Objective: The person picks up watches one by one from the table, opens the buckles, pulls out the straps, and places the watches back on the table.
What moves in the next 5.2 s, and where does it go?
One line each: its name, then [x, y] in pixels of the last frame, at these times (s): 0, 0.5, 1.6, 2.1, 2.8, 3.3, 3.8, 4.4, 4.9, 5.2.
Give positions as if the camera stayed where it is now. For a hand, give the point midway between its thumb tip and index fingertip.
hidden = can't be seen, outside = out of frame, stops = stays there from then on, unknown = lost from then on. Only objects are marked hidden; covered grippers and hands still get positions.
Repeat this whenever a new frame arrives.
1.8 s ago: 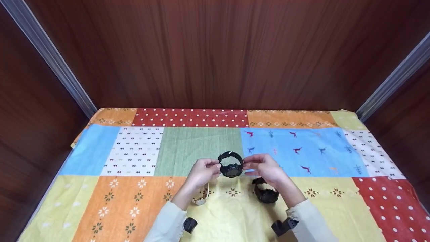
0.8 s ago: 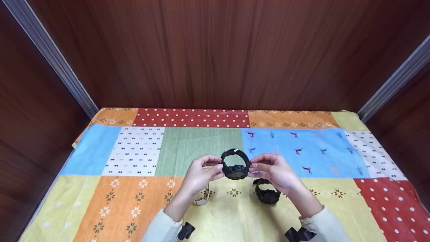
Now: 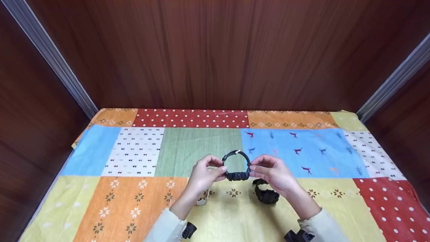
black digital wristwatch: [236, 169] [238, 171] [240, 175] stops
left hand: [228, 164] [229, 162] [235, 170] [236, 171] [241, 170] [242, 170] [241, 170] stops
right hand: [254, 165] [254, 169] [252, 170] [247, 169] stops

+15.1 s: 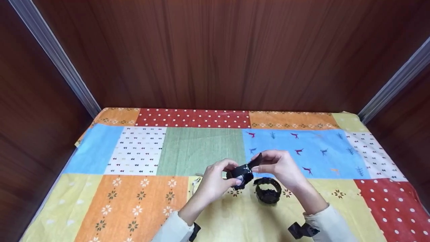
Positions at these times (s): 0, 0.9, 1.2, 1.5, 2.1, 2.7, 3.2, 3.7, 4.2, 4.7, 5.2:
right hand: [254, 164] [251, 168] [249, 171] stops

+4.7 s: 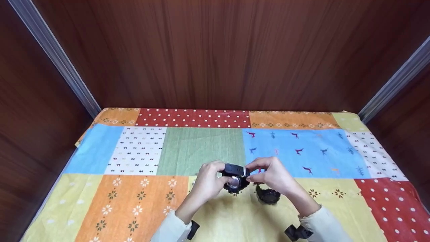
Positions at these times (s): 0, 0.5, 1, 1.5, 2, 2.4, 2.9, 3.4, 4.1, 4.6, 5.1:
right hand: [248, 173] [249, 173] [251, 175] [253, 175] [255, 175] stops

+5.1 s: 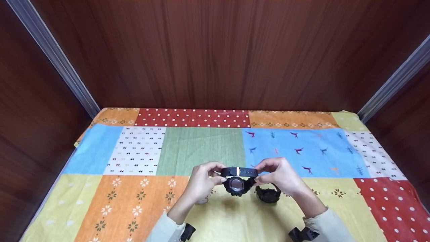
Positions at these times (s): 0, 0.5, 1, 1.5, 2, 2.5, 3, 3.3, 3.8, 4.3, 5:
black digital wristwatch: [238, 182] [238, 182] [237, 178] [235, 187] [230, 190] [229, 187] [228, 183] [229, 176] stops
left hand: [229, 173] [228, 172] [222, 167] [224, 172] [222, 173] [221, 171] [221, 170] [219, 169] [221, 169] [234, 172] [252, 180]
right hand: [258, 175] [259, 174] [264, 167] [255, 173] [249, 175] [245, 170] [244, 170] [245, 171] [251, 168] [268, 168] [283, 175]

